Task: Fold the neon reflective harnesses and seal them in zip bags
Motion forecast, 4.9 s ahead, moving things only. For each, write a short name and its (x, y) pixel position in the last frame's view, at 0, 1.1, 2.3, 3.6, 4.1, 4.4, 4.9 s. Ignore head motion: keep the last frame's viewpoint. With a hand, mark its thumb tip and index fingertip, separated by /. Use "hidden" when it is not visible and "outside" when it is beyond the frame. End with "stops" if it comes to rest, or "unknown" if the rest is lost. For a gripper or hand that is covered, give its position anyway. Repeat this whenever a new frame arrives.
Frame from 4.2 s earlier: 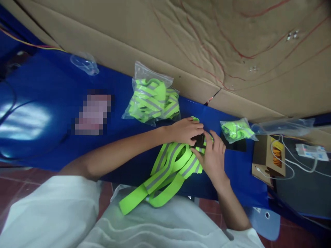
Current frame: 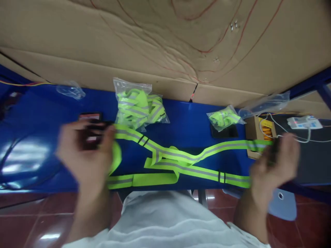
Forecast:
neon reflective harness with black buckle: (176, 163) (181, 163) (181, 160) (178, 160) (190, 138) (195, 120) (193, 115)
left hand: (116, 125)/(99, 119) (175, 142)/(180, 139) (180, 144)/(181, 143) (176, 142)/(175, 130) (187, 117)/(190, 89) (199, 95)/(194, 49) (189, 83)/(188, 93)
right hand: (266, 151)/(287, 133) (197, 145)/(190, 128) (191, 144)/(184, 139) (186, 145)/(186, 128) (196, 135)/(210, 87) (199, 98)/(194, 87) (209, 75)/(195, 88)

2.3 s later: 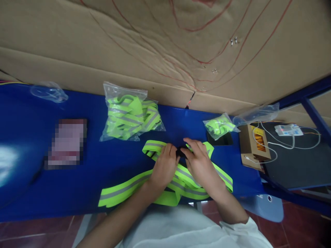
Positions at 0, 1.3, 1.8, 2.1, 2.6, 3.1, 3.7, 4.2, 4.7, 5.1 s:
neon reflective harness with black buckle: (178, 174) (175, 173) (193, 157) (199, 140) (194, 130) (187, 127) (184, 133) (186, 136) (186, 139) (187, 139)
left hand: (176, 155)/(177, 154) (172, 153)/(172, 140) (188, 133)/(193, 107) (203, 114)/(199, 67) (191, 99)/(188, 106) (191, 98)/(189, 99) (195, 123)/(194, 105) (197, 127)/(194, 114) (192, 126)/(191, 105) (189, 126)/(192, 80)
right hand: (189, 155)/(181, 151) (183, 155)/(183, 138) (198, 154)/(212, 104) (204, 118)/(196, 104) (212, 93)/(196, 103) (207, 93)/(188, 91) (207, 103)/(190, 112) (206, 100)/(200, 105) (204, 102)/(199, 103) (201, 101)/(198, 96)

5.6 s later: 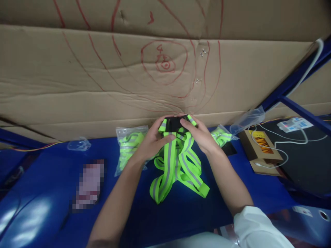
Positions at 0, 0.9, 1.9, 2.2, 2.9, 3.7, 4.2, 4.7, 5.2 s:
neon reflective harness with black buckle: (178, 157) (180, 148) (177, 152) (177, 154) (180, 153) (184, 149) (179, 150) (181, 144) (172, 148)
left hand: (177, 137)/(174, 115) (176, 134)/(174, 122) (179, 136)/(176, 124) (183, 139)/(181, 129) (191, 145)/(187, 130) (193, 146)/(193, 145) (183, 133)/(187, 134) (182, 139)/(192, 137) (176, 135)/(179, 130)
right hand: (181, 119)/(179, 117) (179, 123)/(179, 128) (183, 120)/(177, 126) (183, 130)/(184, 127) (187, 117)/(187, 117) (190, 115)/(190, 109) (196, 143)/(183, 129) (186, 125)/(187, 123) (186, 152)/(173, 126)

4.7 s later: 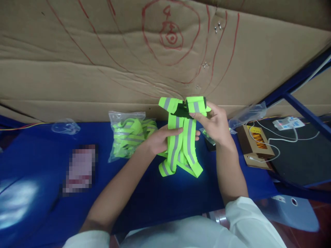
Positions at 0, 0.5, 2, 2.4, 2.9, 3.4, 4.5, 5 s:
neon reflective harness with black buckle: (182, 134) (172, 138) (177, 128) (177, 122) (173, 128) (171, 127) (175, 120) (179, 124)
left hand: (184, 129)/(194, 128) (176, 124)/(180, 120) (183, 129)/(185, 116) (189, 133)/(186, 124) (180, 139)/(178, 131) unknown
right hand: (190, 114)/(191, 113) (186, 143)/(176, 114) (177, 122)/(182, 108) (181, 110)/(185, 99) (174, 126)/(179, 114) (171, 128)/(173, 106) (175, 119)/(180, 105) (177, 125)/(177, 110)

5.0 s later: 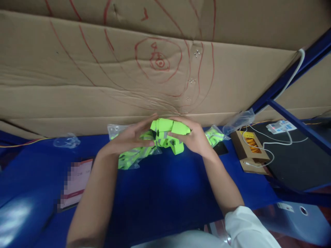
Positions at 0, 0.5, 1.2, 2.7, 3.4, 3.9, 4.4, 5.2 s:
neon reflective harness with black buckle: (170, 134) (168, 136) (173, 142) (179, 147) (176, 172) (159, 179) (165, 183) (160, 165)
left hand: (154, 145)/(158, 117) (165, 159)/(167, 117) (182, 147)/(182, 134) (185, 157)/(192, 148) (175, 168)/(182, 160) (164, 164)/(170, 162) (162, 183)/(165, 157) unknown
right hand: (166, 134)/(166, 121) (167, 139)/(165, 123) (171, 133)/(173, 121) (174, 131)/(179, 119) (177, 155)/(174, 146) (170, 176)/(164, 157) (169, 177)/(171, 161) (166, 176)/(156, 174)

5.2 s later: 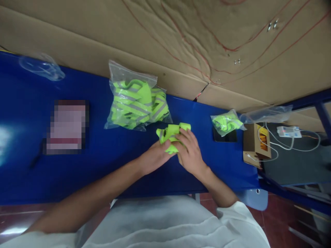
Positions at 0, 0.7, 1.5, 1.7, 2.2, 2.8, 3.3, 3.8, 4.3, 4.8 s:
neon reflective harness with black buckle: (173, 136) (169, 133) (182, 145) (180, 148) (178, 150) (177, 148) (173, 144) (174, 145) (174, 153) (173, 155)
clear zip bag: (267, 114) (267, 114) (267, 114) (267, 114) (267, 114) (267, 114) (228, 118) (192, 119) (191, 122) (191, 124)
right hand: (177, 149)/(167, 144) (172, 156)/(164, 145) (192, 142)/(195, 128) (184, 147)/(186, 132) (177, 146)/(179, 141) (269, 120)/(281, 119) (245, 123)/(247, 118) (191, 140)/(189, 133) (186, 150)/(180, 143) (186, 153)/(180, 149)

